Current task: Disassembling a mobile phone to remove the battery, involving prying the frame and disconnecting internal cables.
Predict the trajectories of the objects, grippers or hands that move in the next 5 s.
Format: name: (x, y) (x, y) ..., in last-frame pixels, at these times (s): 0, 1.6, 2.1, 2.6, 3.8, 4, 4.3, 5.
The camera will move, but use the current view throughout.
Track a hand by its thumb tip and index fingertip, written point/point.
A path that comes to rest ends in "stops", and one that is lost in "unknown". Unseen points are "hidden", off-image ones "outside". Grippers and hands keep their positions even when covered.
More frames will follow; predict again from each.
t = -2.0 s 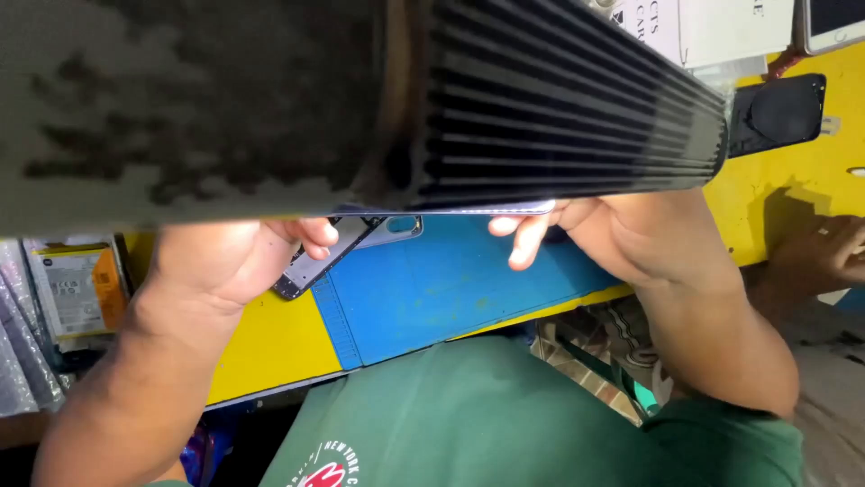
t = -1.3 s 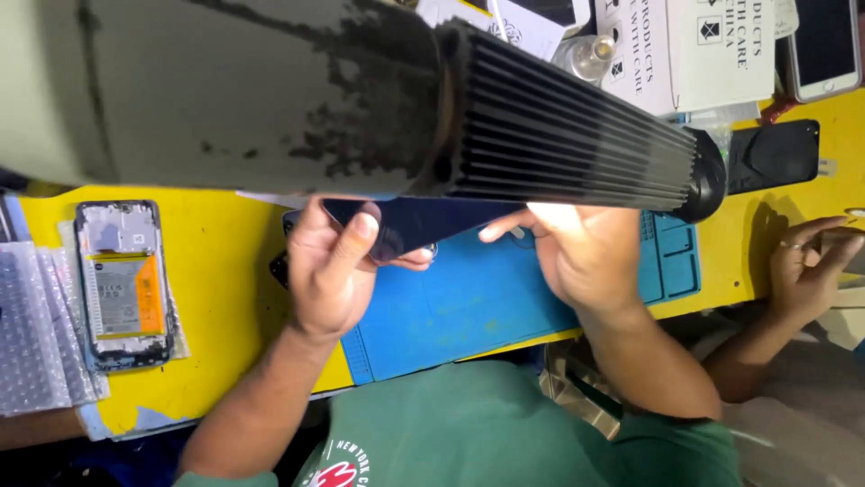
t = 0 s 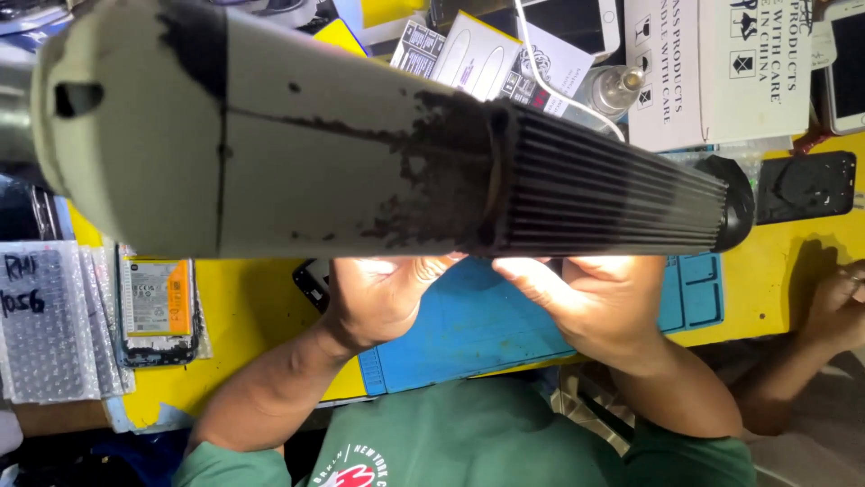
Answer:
opened smartphone with exposed green circuit board: hidden hidden hidden hidden (476, 285) (470, 271) (480, 268) (453, 247)

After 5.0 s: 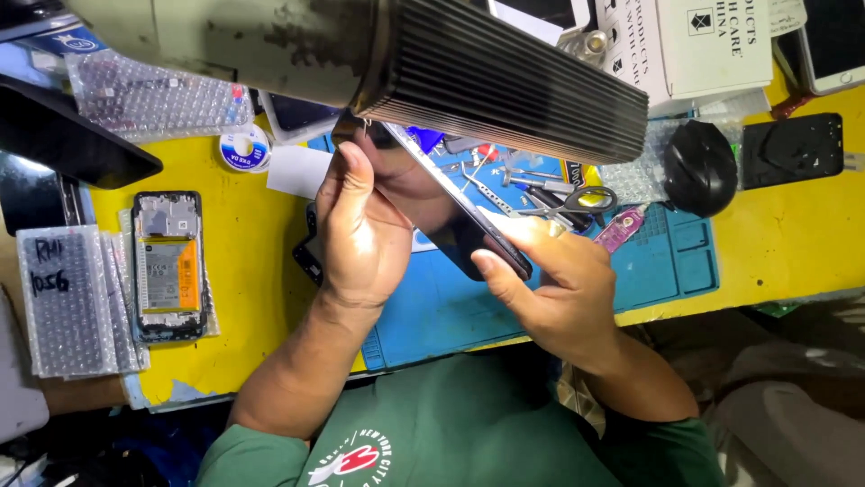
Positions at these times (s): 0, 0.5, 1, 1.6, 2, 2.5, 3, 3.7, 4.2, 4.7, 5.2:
opened smartphone with exposed green circuit board: (435, 196) (450, 198) (465, 206) (492, 217) hidden hidden hidden (477, 246) (481, 259) (496, 228) (512, 236)
left hand: (349, 143)/(370, 132) (354, 146)/(367, 122) (441, 204)/(432, 187) (472, 223)/(462, 204) (456, 198)/(449, 175) (459, 200)/(454, 183) (471, 210)/(466, 190) (473, 184)/(481, 170) (476, 193)/(488, 173) (465, 210)/(470, 195) (501, 239)/(494, 215)
right hand: (480, 260)/(489, 232) (495, 227)/(493, 213) (517, 219)/(510, 195) (493, 227)/(481, 224) (492, 245)/(478, 238) (505, 239)/(499, 216) (523, 209)/(519, 180) (499, 217)/(507, 202) (490, 247)/(497, 182) (489, 247)/(506, 209) (492, 249)/(514, 227)

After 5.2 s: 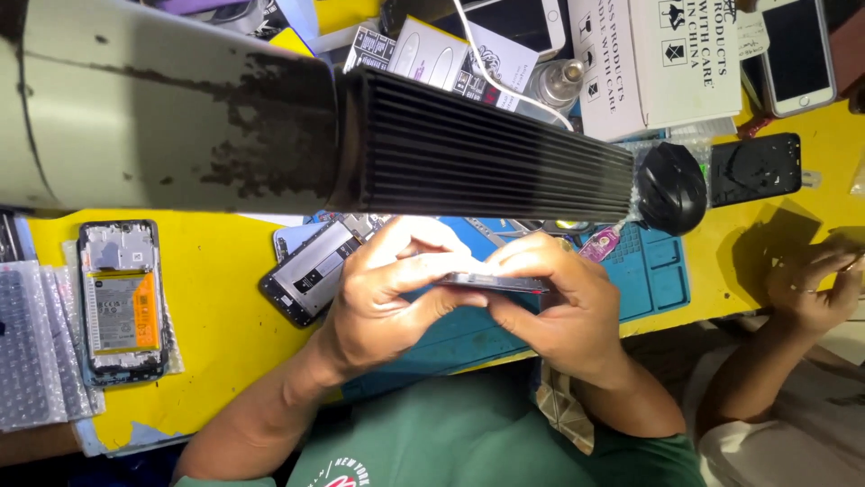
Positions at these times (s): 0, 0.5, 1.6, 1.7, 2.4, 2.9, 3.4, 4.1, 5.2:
opened smartphone with exposed green circuit board: (495, 284) (536, 262) (477, 262) (481, 254) (459, 253) (433, 261) (407, 260) (419, 276) (407, 267)
left hand: (484, 292)/(476, 267) (472, 304)/(448, 221) (440, 333)/(470, 324) (440, 340)/(471, 327) (395, 327)/(446, 300) (411, 349)/(463, 280) (411, 321)/(428, 237) (425, 320)/(444, 254) (440, 323)/(445, 274)
right hand: (474, 293)/(496, 272) (589, 268)/(617, 252) (529, 271)/(497, 217) (523, 281)/(488, 221) (471, 269)/(471, 221) (452, 259)/(450, 192) (444, 327)/(464, 291) (458, 307)/(465, 297) (462, 302)/(465, 293)

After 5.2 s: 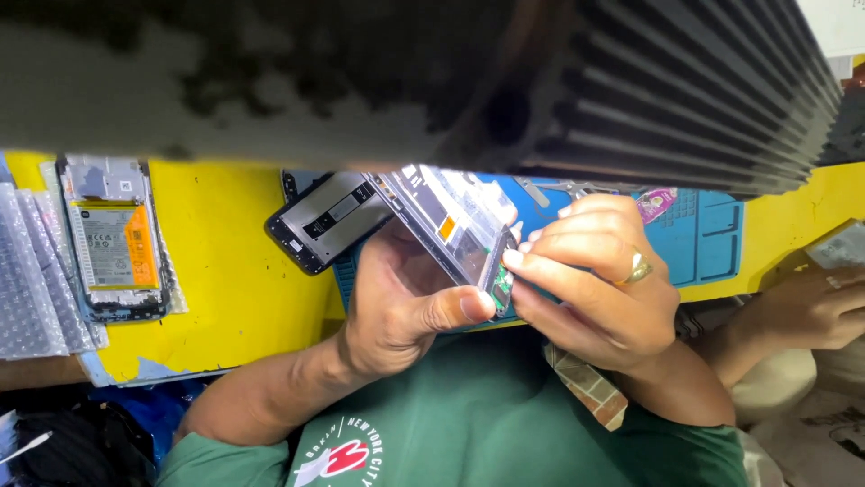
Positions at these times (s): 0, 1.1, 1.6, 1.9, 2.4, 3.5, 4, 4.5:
opened smartphone with exposed green circuit board: (446, 223) (455, 228) (464, 245) (484, 275) (500, 306) (418, 322) (412, 318) (419, 320)
left hand: (487, 297)/(491, 234) (486, 317)/(491, 229) (439, 381)/(507, 289) (440, 396)/(507, 321) (429, 335)/(424, 298) (398, 338)/(400, 336) (393, 334)/(399, 335) (395, 322)/(399, 328)
right hand: (508, 268)/(514, 259) (505, 276)/(518, 266) (572, 238)/(557, 201) (531, 211)/(507, 195) (497, 252)/(489, 252) (435, 337)/(414, 322) (466, 344)/(460, 311) (444, 340)/(432, 320)

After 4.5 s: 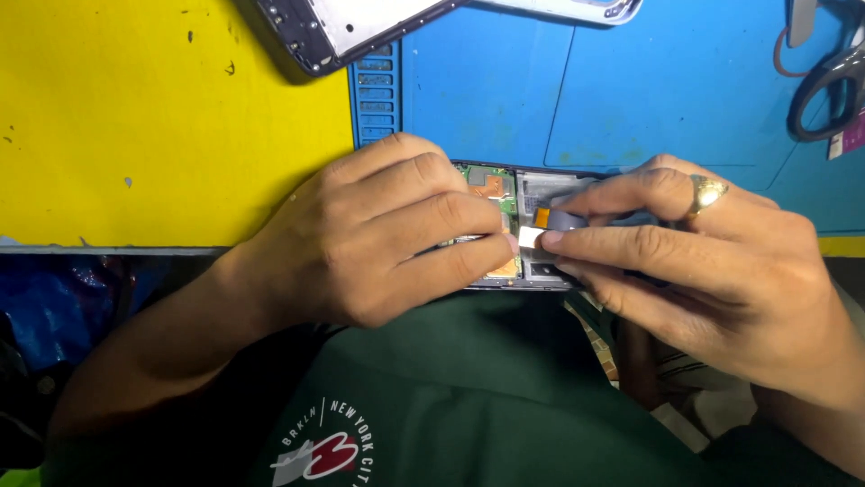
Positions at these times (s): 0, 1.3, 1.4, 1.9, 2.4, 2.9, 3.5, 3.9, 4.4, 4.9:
opened smartphone with exposed green circuit board: (541, 230) (533, 232) (534, 232) (530, 234) (529, 231) (534, 232) (565, 244) (720, 280) (818, 186) (689, 316)
left hand: (502, 227)/(503, 239) (516, 237)/(493, 242) (510, 226)/(481, 244) (502, 224)/(503, 239) (491, 205)/(466, 227) (498, 213)/(460, 227) (524, 262)/(524, 238) unknown
right hand: (574, 275)/(555, 234) (573, 274)/(534, 236) (572, 274)/(536, 238) (555, 277)/(535, 233) (552, 274)/(535, 235) (564, 272)/(534, 221) (594, 214)/(578, 138) (705, 150)/(686, 111) outside unknown

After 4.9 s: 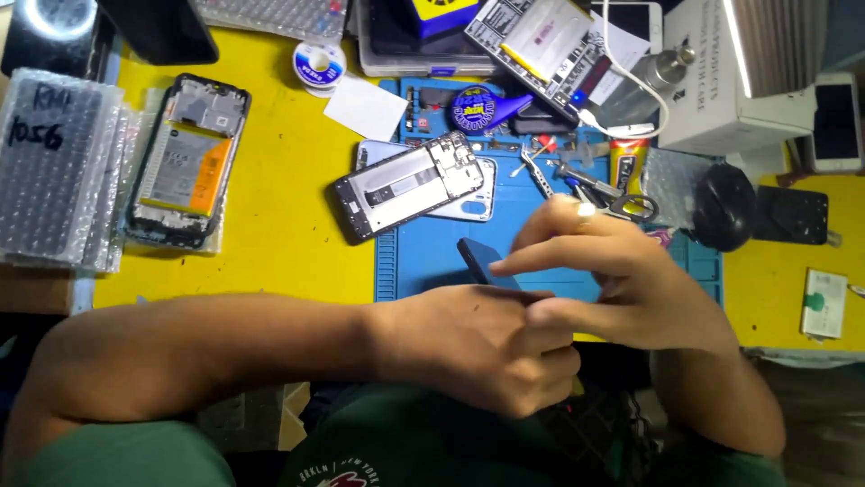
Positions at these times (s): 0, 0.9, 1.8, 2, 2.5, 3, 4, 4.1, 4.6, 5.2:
opened smartphone with exposed green circuit board: (493, 275) (421, 262) (482, 199) (518, 173) (535, 168) (521, 187) (474, 128) stops
left hand: (553, 353)/(537, 365) (411, 247)/(416, 237) (491, 138)/(500, 135) (501, 190)/(512, 161) (505, 205)/(513, 187) (495, 193)/(506, 190) (454, 160)/(452, 163) (452, 164)/(449, 166) (463, 164)/(462, 161) (452, 159)/(451, 162)
right hand: (531, 313)/(502, 274) (606, 398)/(600, 381) (494, 151)/(493, 155) (545, 127)/(538, 132) (565, 121)/(556, 125) (539, 141)/(537, 147) (514, 145)/(518, 152) (515, 147)/(519, 155) (515, 138)/(521, 143) (530, 137)/(534, 123)

